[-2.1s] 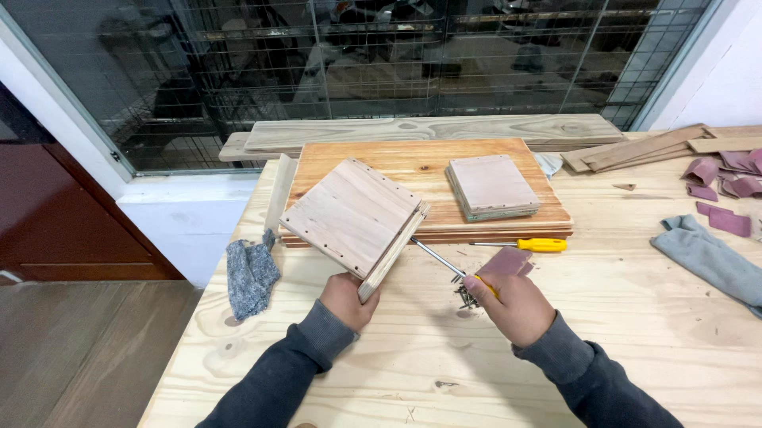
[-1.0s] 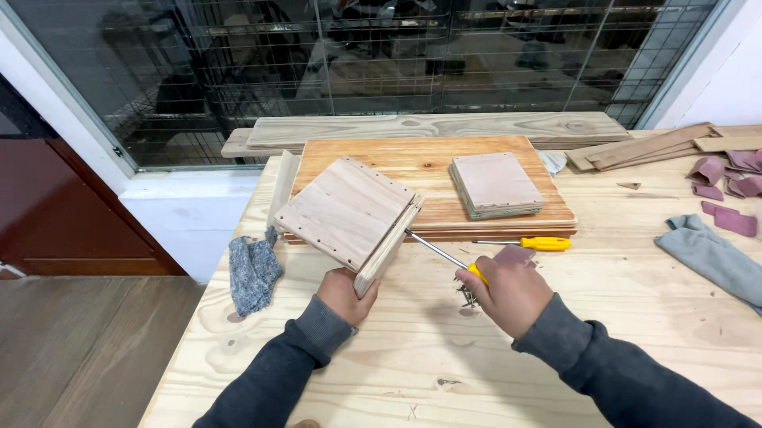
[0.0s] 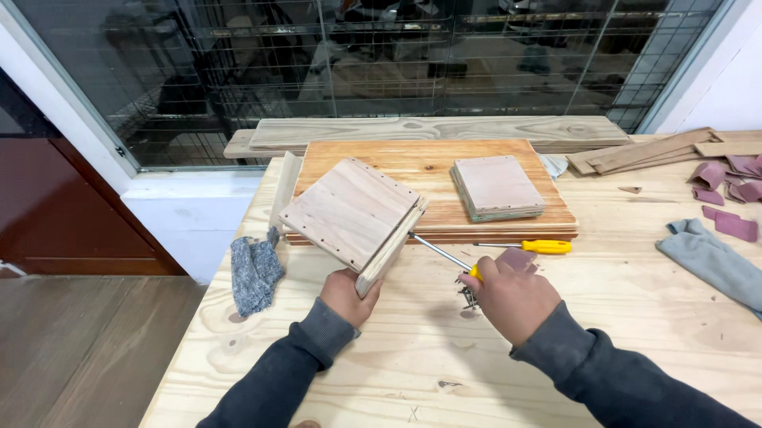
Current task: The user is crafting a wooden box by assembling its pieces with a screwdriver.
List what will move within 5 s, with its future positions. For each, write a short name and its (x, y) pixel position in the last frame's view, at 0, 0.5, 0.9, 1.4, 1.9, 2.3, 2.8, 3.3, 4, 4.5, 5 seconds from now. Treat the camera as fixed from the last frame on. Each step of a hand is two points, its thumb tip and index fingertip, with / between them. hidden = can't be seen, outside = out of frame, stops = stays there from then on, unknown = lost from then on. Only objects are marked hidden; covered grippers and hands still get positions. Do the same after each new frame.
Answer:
large yellow-handled screwdriver: (469, 270) (469, 270) (473, 273) (472, 269) (465, 276) (475, 267) (486, 270) (464, 255) stops
left hand: (376, 279)/(364, 279) (381, 282)/(365, 279) (381, 280)/(368, 281) (380, 281)/(366, 283) (380, 280)/(368, 279) (381, 283)/(369, 279) (384, 290)/(382, 283) (377, 273)/(364, 271) stops
right hand: (470, 277)/(488, 268) (465, 267)/(487, 292) (468, 283)/(483, 276) (467, 273)/(486, 274) (469, 263)/(477, 297) (475, 276)/(490, 264) (487, 279)/(494, 251) (461, 264)/(481, 255) (461, 256)/(486, 282) (478, 280)/(480, 261) (469, 267)/(483, 260)

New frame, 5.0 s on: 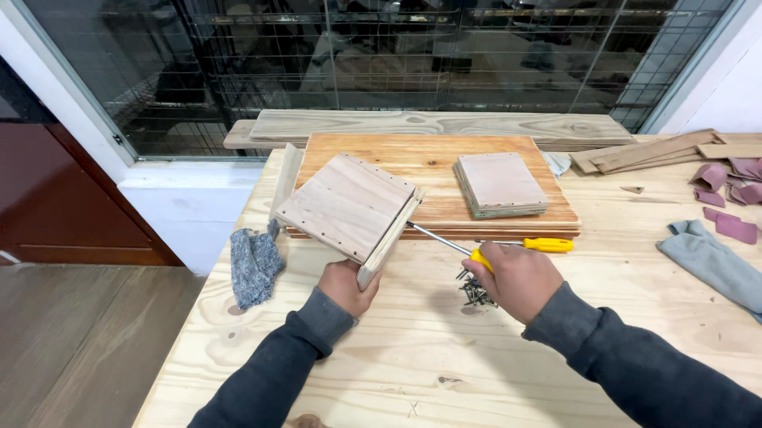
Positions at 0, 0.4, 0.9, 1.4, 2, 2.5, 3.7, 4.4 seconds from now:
right hand: (471, 264)/(485, 257) (467, 258)/(480, 275) (466, 270)/(470, 260) (466, 263)/(478, 255) (469, 254)/(469, 276) (468, 264)/(474, 248) (468, 263)/(479, 247) (460, 251)/(479, 273)

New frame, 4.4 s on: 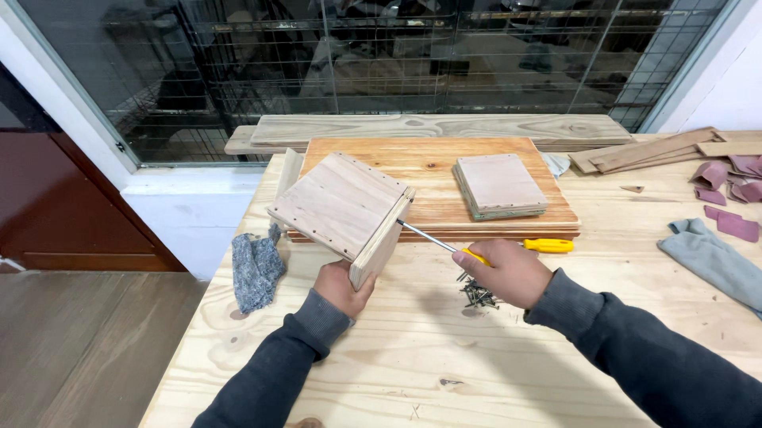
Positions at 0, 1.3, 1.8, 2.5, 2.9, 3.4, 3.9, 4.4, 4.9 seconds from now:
large yellow-handled screwdriver: (461, 253) (482, 244) (483, 245) (485, 246) (485, 246) (485, 249) (484, 248) (480, 255) (472, 246)
right hand: (459, 253)/(478, 274) (489, 262)/(486, 232) (491, 264)/(488, 233) (495, 265)/(492, 237) (491, 264)/(491, 237) (492, 265)/(491, 239) (493, 265)/(492, 239) (486, 265)/(479, 273) (481, 259)/(481, 245)

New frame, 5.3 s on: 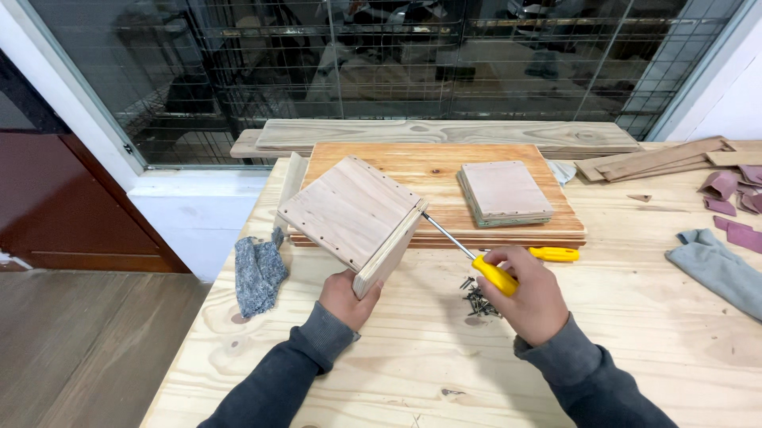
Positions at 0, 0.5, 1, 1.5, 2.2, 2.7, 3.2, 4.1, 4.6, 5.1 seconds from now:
partly assembled wooden box: (354, 220) (355, 220) (352, 220) (353, 221) (350, 219) (351, 218) (353, 220) (349, 222) (346, 233) (349, 234)
large yellow-handled screwdriver: (475, 260) (477, 261) (474, 259) (476, 262) (467, 266) (466, 267) (466, 274) (479, 269) (454, 293) (444, 303)
left hand: (374, 282)/(365, 279) (375, 284)/(366, 282) (375, 283)/(365, 282) (377, 285)/(367, 285) (371, 280)/(362, 276) (371, 279)/(362, 276) (375, 281)/(364, 280) (376, 271)/(343, 250) (360, 263)/(335, 251) (353, 262)/(335, 269)
right hand: (482, 283)/(489, 261) (483, 282)/(489, 262) (482, 265)/(478, 256) (478, 274)/(484, 260) (474, 281)/(469, 261) (472, 278)/(469, 261) (465, 288)/(478, 280) (476, 277)/(491, 294) (460, 302)/(468, 293) (450, 325)/(454, 294)

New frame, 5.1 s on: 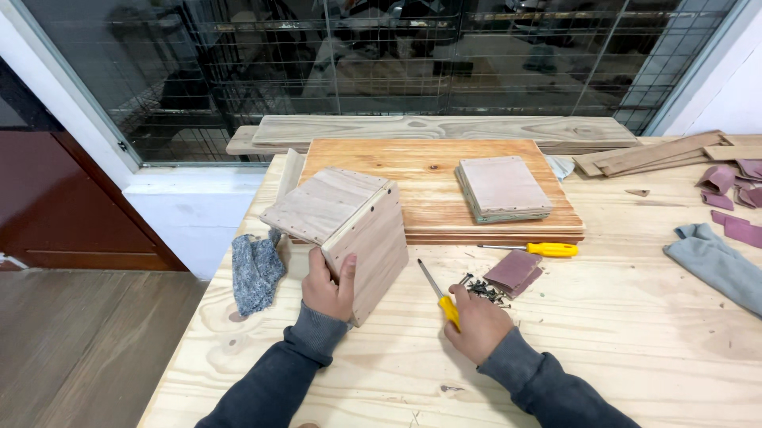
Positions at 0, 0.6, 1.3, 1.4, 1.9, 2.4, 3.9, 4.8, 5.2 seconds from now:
large yellow-handled screwdriver: (443, 300) (447, 304) (447, 304) (447, 304) hidden hidden (467, 261) (465, 268) (454, 257)
small dark screw: hidden hidden (466, 270) (462, 266) (390, 246) (386, 246) (380, 236) (382, 241) (374, 236)
left hand: (351, 259)/(333, 267) (376, 273)/(352, 263) (383, 279)/(366, 279) (383, 279)/(365, 281) (380, 275)/(361, 282) (381, 277)/(364, 283) (370, 269)/(355, 268) (379, 274)/(360, 276) (375, 270)/(361, 261)
right hand: (450, 322)/(453, 291) (466, 277)/(467, 274) (476, 271)/(477, 268) (473, 265)/(473, 260) (401, 250)/(400, 241) (390, 246)/(393, 243) (489, 277)/(474, 261) (486, 282)/(471, 260) (488, 288)/(490, 255)

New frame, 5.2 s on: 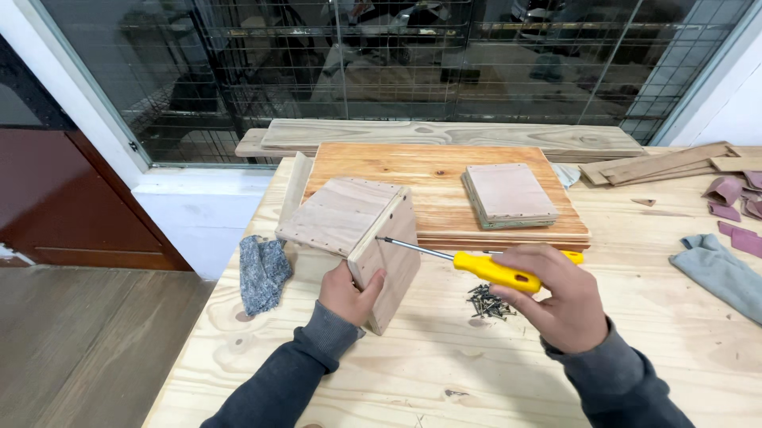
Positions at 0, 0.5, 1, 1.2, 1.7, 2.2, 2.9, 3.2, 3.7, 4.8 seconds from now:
large yellow-handled screwdriver: (461, 260) (463, 254) (468, 252) stops
left hand: (381, 272)/(368, 263) (382, 272)/(370, 261) (385, 274)/(371, 272) (381, 274)/(368, 273) stops
right hand: (494, 292)/(497, 259) (500, 274)/(510, 257) (511, 263)/(520, 249) (512, 265)/(521, 242) (501, 271)/(514, 235) (524, 256)/(528, 243) (519, 250)/(522, 241) (522, 252)/(528, 244) (525, 256)/(533, 219) (515, 268)/(515, 232)

